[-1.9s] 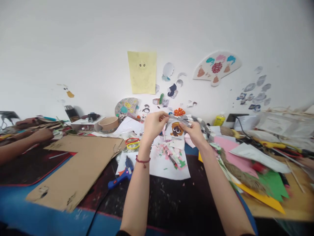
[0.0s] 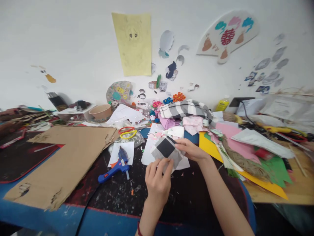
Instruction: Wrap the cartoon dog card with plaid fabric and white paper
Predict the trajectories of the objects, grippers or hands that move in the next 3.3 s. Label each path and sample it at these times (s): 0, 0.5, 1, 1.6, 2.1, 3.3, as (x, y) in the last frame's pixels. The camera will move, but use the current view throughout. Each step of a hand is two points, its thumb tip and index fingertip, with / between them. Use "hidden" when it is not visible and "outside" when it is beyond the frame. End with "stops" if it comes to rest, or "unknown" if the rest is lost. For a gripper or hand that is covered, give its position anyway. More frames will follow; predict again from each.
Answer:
cartoon dog card with plaid fabric backing: (167, 151) (166, 156) (164, 155) (163, 155) (163, 155) (178, 131)
left hand: (164, 167)/(174, 162) (158, 168)/(166, 162) (157, 165)/(162, 161) (157, 165)/(162, 161) (156, 165)/(161, 161) (170, 149)/(181, 143)
right hand: (176, 147)/(169, 150) (186, 130)/(184, 136) (215, 135)/(216, 135) (216, 134)/(217, 131) (213, 138)/(203, 129) (187, 139)/(184, 138)

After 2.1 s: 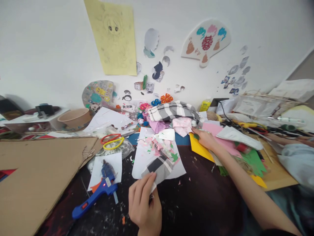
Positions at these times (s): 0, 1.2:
cartoon dog card with plaid fabric backing: (158, 167) (175, 139)
left hand: (152, 181)/(158, 175) (170, 164)/(181, 154)
right hand: (202, 138)/(191, 130) (186, 147)/(182, 146)

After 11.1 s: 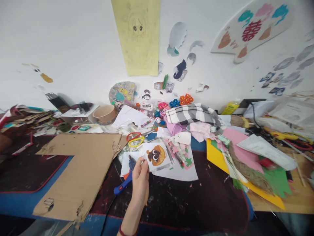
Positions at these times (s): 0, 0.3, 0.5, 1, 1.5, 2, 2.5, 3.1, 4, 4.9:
cartoon dog card with plaid fabric backing: (157, 156) (158, 156) (160, 157) (158, 154) (169, 158) (172, 163) (168, 163) (164, 166) stops
left hand: (149, 160)/(149, 158) (149, 161)/(151, 159) (151, 161)/(152, 158) (150, 160)/(150, 158) (161, 166)/(162, 163) (167, 170)/(166, 165) (159, 171)/(160, 167) (163, 182)/(171, 178) (164, 180)/(171, 174) (166, 177)/(171, 175)

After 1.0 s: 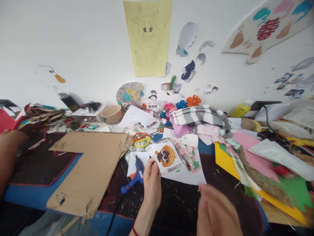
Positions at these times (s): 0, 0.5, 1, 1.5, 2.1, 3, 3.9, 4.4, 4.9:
cartoon dog card with plaid fabric backing: (166, 156) (176, 160) (180, 165) (175, 165) (171, 168) (170, 170) (170, 169) (170, 173) (170, 173)
left hand: (158, 161)/(158, 160) (169, 168)/(170, 165) (175, 172)/(173, 167) (167, 173)/(167, 169) (171, 185)/(179, 181) (171, 182)/(178, 177) (172, 179)/(177, 178) (135, 181)/(136, 174) (131, 186)/(131, 179)
right hand: (197, 203)/(201, 184) (183, 165)/(181, 159) (190, 167)/(188, 160) (188, 166)/(187, 163) (180, 171)/(175, 162) (198, 158)/(194, 151) (211, 157)/(207, 153) (209, 158)/(206, 155) (208, 159)/(205, 155)

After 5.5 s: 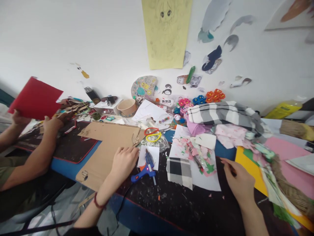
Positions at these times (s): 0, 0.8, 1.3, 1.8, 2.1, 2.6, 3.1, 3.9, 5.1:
white paper sheet with pencil sketches: (152, 113) (153, 113) (153, 113) (146, 99) (136, 98) (154, 92) (205, 115) (300, 154) (284, 202)
red and yellow handled scissors: (156, 134) (156, 134) (156, 134) (156, 134) (156, 134) (156, 134) (155, 134) (158, 131) (161, 192)
left hand: (137, 151)/(136, 154) (140, 113)/(138, 111) (139, 110)/(136, 110) (130, 96)/(129, 96) (122, 87)/(121, 87) (134, 76)/(133, 78) (155, 121)/(153, 120) (161, 134)/(155, 135) (163, 217)/(163, 191)
right hand: (225, 164)/(222, 160) (222, 163)/(220, 160) (221, 163)/(220, 160) (221, 164)/(220, 161) (221, 165)/(219, 161) (191, 134)/(208, 111) (207, 127)/(206, 123) (254, 165)/(271, 161) (221, 208)/(233, 203)

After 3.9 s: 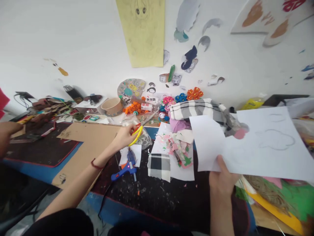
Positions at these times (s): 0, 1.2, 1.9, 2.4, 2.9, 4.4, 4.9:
white paper sheet with pencil sketches: (250, 143) (235, 185) (229, 179) (227, 182) (228, 186) (132, 102) (135, 113)
red and yellow handled scissors: (139, 130) (139, 188) (141, 183) (147, 181) (149, 182) (98, 128) (124, 130)
left hand: (140, 132)/(135, 133) (136, 210)/(139, 186) (141, 190)/(135, 190) (147, 202)/(143, 183) (149, 200)/(143, 188) (105, 123)/(107, 134) (128, 132)/(120, 136)
right hand: (217, 155)/(232, 151) (188, 196)/(201, 190) (185, 194)/(198, 187) (180, 194)/(195, 187) (180, 194)/(197, 187) (137, 106)/(140, 106) (150, 126)/(152, 123)

